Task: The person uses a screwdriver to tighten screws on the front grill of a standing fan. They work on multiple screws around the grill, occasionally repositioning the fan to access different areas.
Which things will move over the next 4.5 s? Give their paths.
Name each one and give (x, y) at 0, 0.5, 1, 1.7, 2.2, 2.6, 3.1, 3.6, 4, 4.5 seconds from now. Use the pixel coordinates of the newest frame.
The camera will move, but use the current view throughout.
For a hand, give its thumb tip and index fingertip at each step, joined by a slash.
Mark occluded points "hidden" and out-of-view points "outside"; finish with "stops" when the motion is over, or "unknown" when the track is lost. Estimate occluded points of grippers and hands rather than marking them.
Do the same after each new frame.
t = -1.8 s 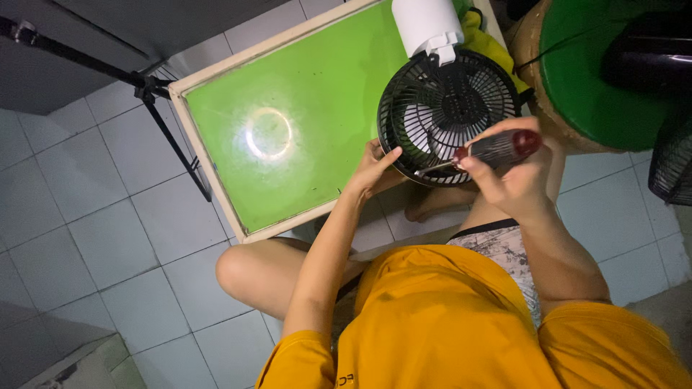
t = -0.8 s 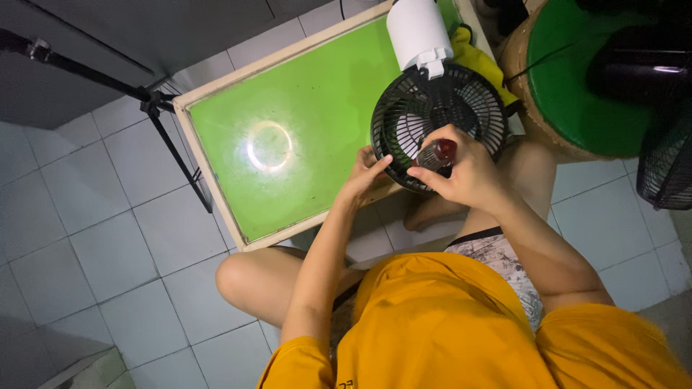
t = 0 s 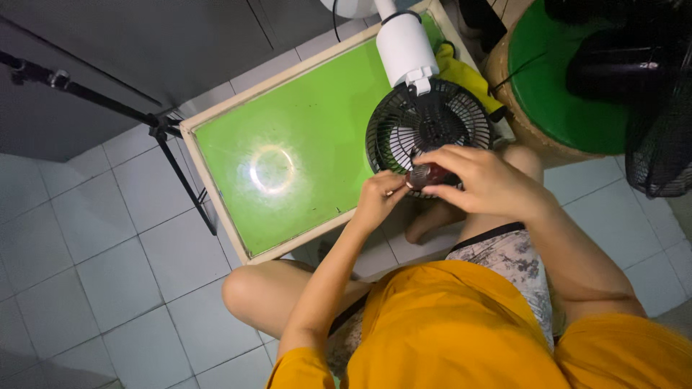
left hand: (408, 188)/(409, 180) (419, 193)/(412, 170) (421, 187)/(410, 166) (421, 185)/(409, 172) (420, 186)/(411, 167) (419, 188)/(409, 172) (418, 184)/(410, 167) (422, 190)/(414, 173) (430, 195)/(420, 167) (431, 197)/(422, 166)
right hand: (428, 190)/(420, 158) (412, 199)/(418, 160) (403, 182)/(425, 168) (417, 174)/(437, 153) (415, 184)/(420, 158) (414, 187)/(435, 168) (412, 181)/(432, 153) (423, 187)/(441, 164) (427, 193)/(435, 168) (433, 194)/(431, 167)

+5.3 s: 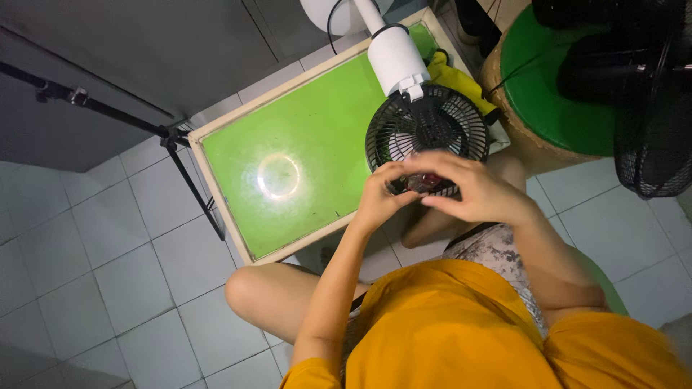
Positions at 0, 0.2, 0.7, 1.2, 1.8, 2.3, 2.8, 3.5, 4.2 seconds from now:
right hand: (424, 200)/(416, 164) (422, 198)/(424, 174) (425, 197)/(418, 171) (414, 200)/(426, 175) (415, 199)/(411, 171) (406, 184)/(433, 175) (419, 199)/(414, 178) (414, 199)/(410, 174) (429, 200)/(405, 174)

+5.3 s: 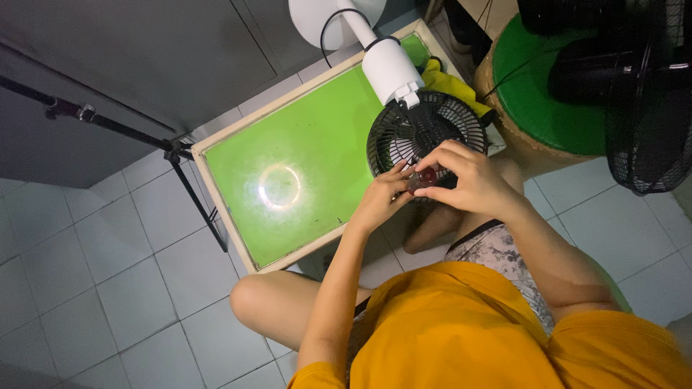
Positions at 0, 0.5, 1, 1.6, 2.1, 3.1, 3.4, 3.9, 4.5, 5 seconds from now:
left hand: (412, 197)/(412, 190) (416, 197)/(415, 188) (417, 190)/(418, 174) (415, 192)/(417, 179) (414, 192)/(415, 181) (420, 194)/(416, 177) (418, 194)/(416, 178) (419, 196)/(416, 185) stops

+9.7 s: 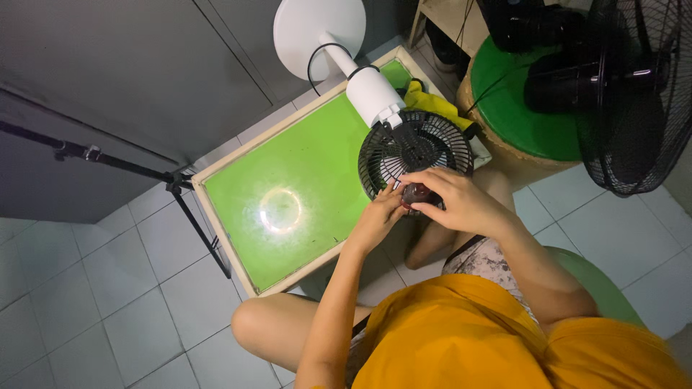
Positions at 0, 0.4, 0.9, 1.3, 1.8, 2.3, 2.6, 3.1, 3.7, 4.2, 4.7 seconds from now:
left hand: (406, 210)/(408, 203) (403, 209)/(408, 194) (405, 210)/(405, 203) (403, 210)/(406, 201) (390, 216)/(408, 196) (381, 221)/(405, 192) (380, 218)/(404, 191) (381, 217)/(407, 190) (382, 219)/(409, 188) (383, 220)/(409, 190) (421, 211)/(410, 190)
right hand: (412, 209)/(406, 180) (408, 210)/(406, 176) (408, 207)/(411, 180) (409, 207)/(403, 179) (420, 202)/(404, 175) (416, 197)/(406, 170) (411, 203)/(404, 179) (408, 209)/(420, 190) (430, 214)/(416, 196) (422, 219)/(410, 201) (400, 207)/(425, 193)

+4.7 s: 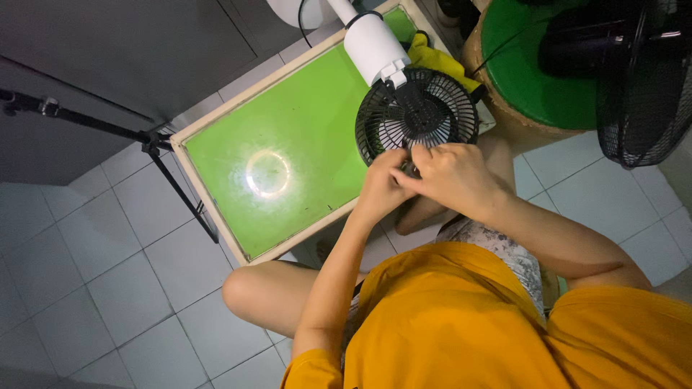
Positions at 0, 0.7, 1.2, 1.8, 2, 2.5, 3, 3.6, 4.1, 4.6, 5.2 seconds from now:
screwdriver with red and black handle: (410, 170) (417, 164) (414, 162) (413, 162) (409, 164) (408, 168) (404, 167) (405, 163) (415, 117) (413, 118) (461, 123)
small white fan with black grill: (401, 86) (401, 86) (401, 86) (401, 86) (401, 86) (401, 86) (405, 87) (413, 87) (422, 79) stops
small dark screw: (329, 207) (329, 207) (329, 207) (329, 207) (329, 207) (329, 207) (329, 207) hidden hidden hidden (379, 169)
left hand: (419, 180)/(409, 158) (419, 177)/(401, 158) (416, 175)/(402, 157) (409, 176)/(397, 160) (406, 176)/(398, 158) (411, 185)/(399, 170) (400, 182)/(400, 164) (390, 179)/(390, 146) (372, 173)/(382, 150) (331, 208)/(334, 197) (382, 180)/(384, 175)
right hand: (398, 175)/(425, 161) (420, 180)/(424, 158) (420, 178)/(407, 149) (413, 177)/(404, 150) (403, 176)/(403, 149) (412, 184)/(396, 158) (401, 184)/(392, 155) (393, 179)/(395, 151) (412, 120)/(411, 99) (417, 108)/(413, 98) (479, 110)/(468, 102)

